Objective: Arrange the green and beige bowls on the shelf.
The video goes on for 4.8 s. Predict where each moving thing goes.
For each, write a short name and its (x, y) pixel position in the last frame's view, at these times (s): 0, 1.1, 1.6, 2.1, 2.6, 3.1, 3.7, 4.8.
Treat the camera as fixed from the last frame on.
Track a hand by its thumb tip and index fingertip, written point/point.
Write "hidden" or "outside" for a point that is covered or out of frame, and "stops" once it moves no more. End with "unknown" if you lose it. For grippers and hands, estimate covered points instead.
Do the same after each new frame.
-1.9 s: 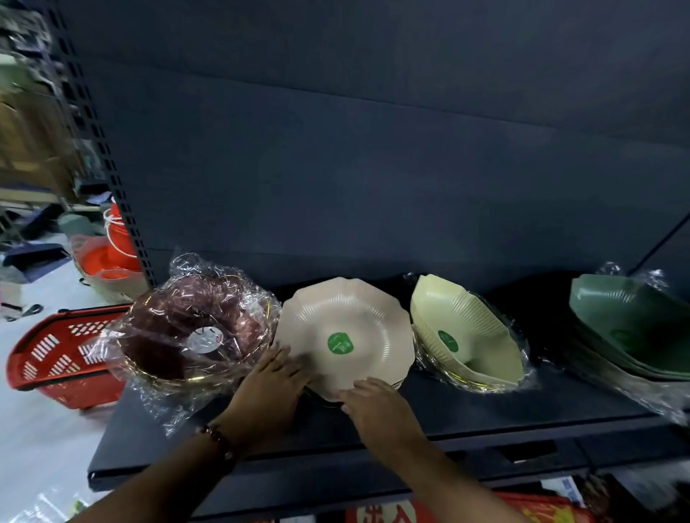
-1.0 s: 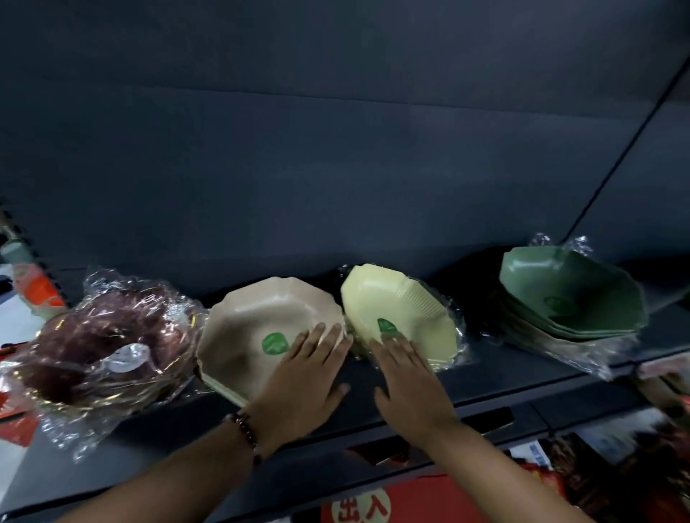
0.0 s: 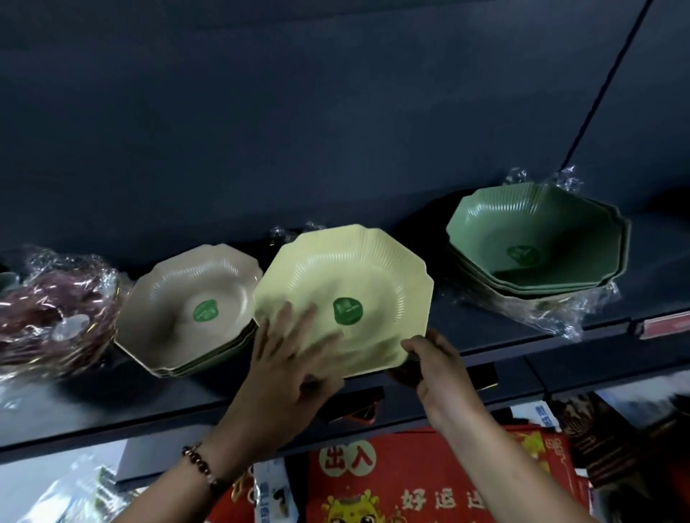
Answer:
pale yellow-green octagonal bowl: (345, 299) (330, 328) (215, 313) (191, 307) (208, 297) (202, 300) stops
green octagonal bowl: (534, 237) (534, 237) (534, 237) (534, 237) (534, 237) (534, 237) (534, 237) (514, 244)
left hand: (338, 375)/(344, 331) (269, 382)/(266, 351) (133, 366)/(134, 346) (109, 360)/(135, 335) (140, 373)/(158, 355) (220, 343)/(233, 307) (504, 289)/(520, 254) (529, 290)/(549, 278)
right hand: (402, 340)/(399, 338) (401, 364)/(401, 331) (214, 393)/(196, 368) (191, 366)/(167, 364) (192, 368)/(180, 350) (266, 335)/(266, 287) (538, 328)/(552, 274) (598, 284)/(595, 268)

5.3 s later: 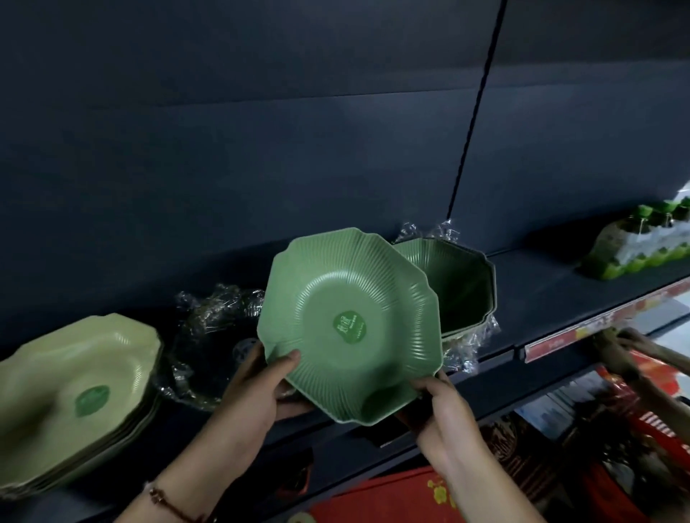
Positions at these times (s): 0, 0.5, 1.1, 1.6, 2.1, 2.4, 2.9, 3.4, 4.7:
green octagonal bowl: (349, 326) (306, 339) (153, 368) (97, 379) (104, 375) stops
green octagonal bowl: (453, 286) (453, 286) (453, 286) (453, 286) (453, 286) (453, 286) (453, 286) (419, 286) (378, 332)
left hand: (298, 354)/(302, 330) (232, 388)/(245, 362) (4, 441)/(23, 421) outside (11, 477)/(36, 443) (113, 429)/(130, 389) (415, 344)/(422, 307) (406, 336)/(417, 335) (369, 371)/(337, 315)
right hand: (407, 384)/(404, 353) (360, 384)/(356, 358) (125, 469)/(95, 470) (61, 471)/(24, 472) (38, 482)/(39, 442) (156, 422)/(164, 367) (453, 380)/(459, 329) (477, 370)/(475, 328) (443, 389)/(431, 367)

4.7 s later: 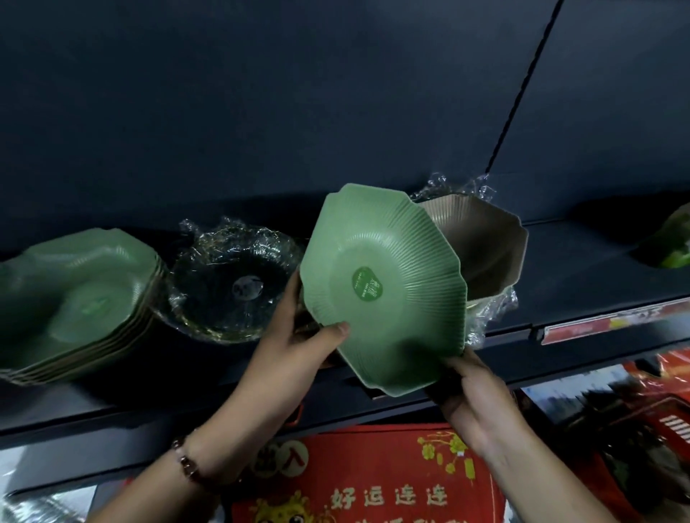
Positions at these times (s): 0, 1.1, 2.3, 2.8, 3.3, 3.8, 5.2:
green octagonal bowl: (382, 289) (145, 276) (115, 284) stops
beige octagonal bowl: (480, 246) (480, 246) (480, 246) (480, 246) (438, 253) (419, 281) (146, 282)
left hand: (348, 327)/(325, 261) outside (170, 339)/(187, 294) (418, 320)/(435, 285) (399, 286)/(422, 286) (411, 350)/(437, 325) outside/(19, 285)
right hand: (437, 359)/(429, 334) (84, 349)/(49, 346) (243, 334)/(255, 285) (450, 374)/(474, 320) (486, 357)/(496, 327) (477, 348)/(475, 330) (169, 322)/(182, 301)

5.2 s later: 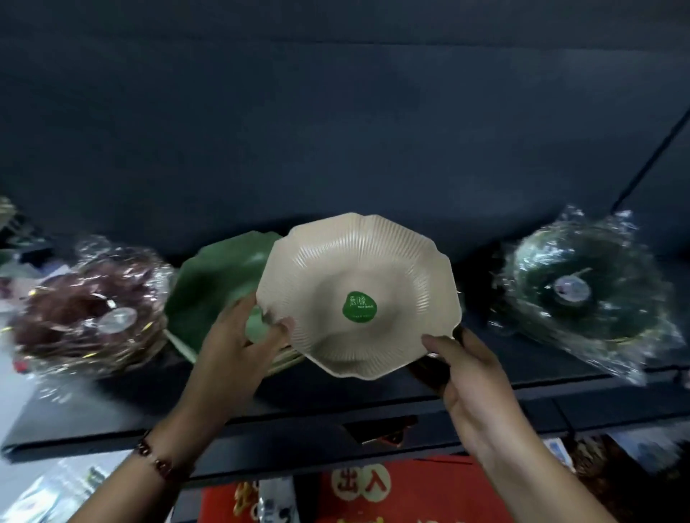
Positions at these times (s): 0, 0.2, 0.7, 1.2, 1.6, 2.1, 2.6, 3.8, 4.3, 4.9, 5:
beige octagonal bowl: (359, 295) (281, 280) (255, 297) (240, 291) stops
plastic-wrapped clear green plate: (394, 299) (394, 299) (394, 299) (394, 299) (394, 299) (386, 298) (406, 300) (614, 271) (616, 272) (613, 278) (612, 281)
stack of wrapped green plates: (584, 293) (584, 293) (584, 293) (584, 293) (584, 293) (584, 293) (584, 293) (584, 293) (571, 308) (579, 309) (583, 311)
left hand: (291, 316)/(288, 292) (192, 303)/(200, 285) (171, 330)/(152, 303) (246, 329)/(254, 287) (379, 350)/(387, 316) (394, 350)/(381, 346) (417, 354)/(412, 355) (572, 299)/(529, 263) (585, 303)/(555, 270) (553, 282)/(536, 253) (554, 287)/(535, 254)
right hand: (421, 335)/(419, 315) (329, 312)/(333, 301) (283, 326)/(305, 306) (301, 337)/(324, 300) (395, 397)/(400, 352) (427, 415)/(436, 371) (457, 322)/(443, 335) (656, 288)/(674, 259) (632, 282)/(650, 266) (633, 294)/(622, 298) (630, 299)/(618, 301)

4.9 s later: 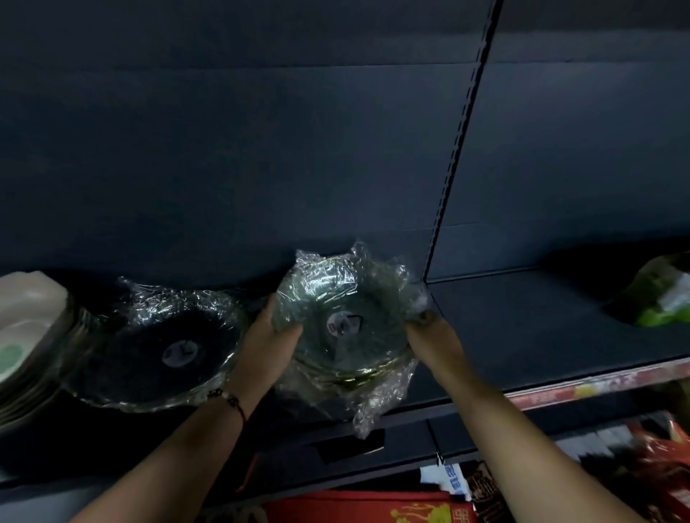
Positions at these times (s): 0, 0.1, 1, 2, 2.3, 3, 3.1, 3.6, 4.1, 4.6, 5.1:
plastic-wrapped clear green plate: (347, 315) (349, 318) (292, 334) (292, 334) hidden hidden hidden hidden hidden hidden hidden
plastic-wrapped clear green plate: (162, 348) (162, 348) (153, 348) (109, 320) (234, 315) (303, 322) (297, 324) (243, 344) stops
plastic-wrapped clear green plate: hidden hidden hidden (191, 356) (191, 356) (191, 356) (191, 356) (191, 356) (215, 381) (195, 424) (240, 374)
stack of wrapped green plates: (347, 345) (350, 347) (330, 371) stops
left hand: (301, 319)/(292, 286) (304, 325)/(292, 288) (167, 421)/(170, 411) (145, 403)/(153, 391) (210, 379)/(224, 367) (294, 388)/(309, 344) (280, 388)/(296, 341) (152, 437)/(164, 408) (112, 495)/(113, 487) outside/(2, 460) (32, 492)/(56, 401)
right hand: (407, 324)/(406, 328) (407, 331)/(408, 330) (224, 426)/(234, 370) (218, 348)/(205, 351) (325, 345)/(312, 345) (341, 369)/(348, 341) (335, 366)/(351, 337) (182, 432)/(190, 378) (169, 445)/(200, 404) (158, 505)/(146, 501) (213, 442)/(246, 418)

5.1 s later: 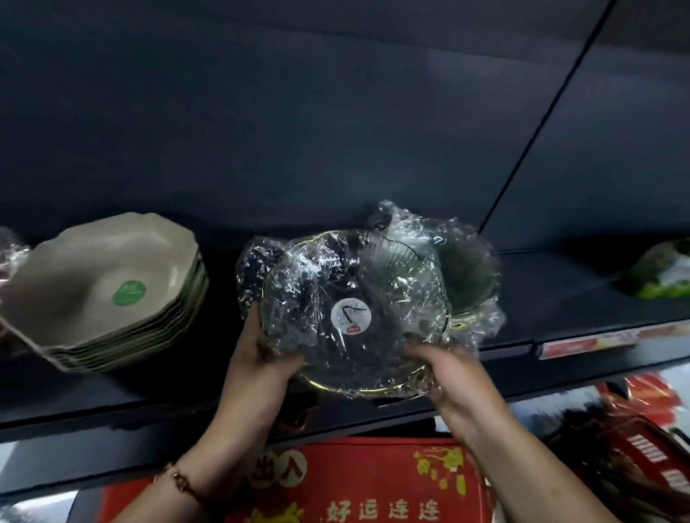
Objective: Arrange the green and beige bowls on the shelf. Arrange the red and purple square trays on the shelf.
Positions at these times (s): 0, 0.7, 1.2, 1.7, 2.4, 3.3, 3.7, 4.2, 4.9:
plastic-wrapped clear green plate: (354, 313) (425, 272) (419, 270) (428, 265) (428, 265) (428, 265) (428, 265) hidden hidden
translucent red faceted tray: hidden hidden hidden hidden (255, 410) (264, 451) (308, 522) (332, 519) (395, 414)
left hand: (314, 360)/(299, 302) (413, 284)/(397, 244) (407, 288)/(385, 258) (346, 430)/(341, 386) (244, 489)/(248, 449) (252, 457)/(249, 459) outside outside (383, 438)/(377, 439)
right hand: (401, 344)/(409, 333) (481, 290)/(505, 253) (467, 294)/(483, 270) (409, 403)/(406, 351) (288, 476)/(292, 433) (291, 514)/(306, 481) outside outside/(353, 519) (409, 442)/(396, 432)

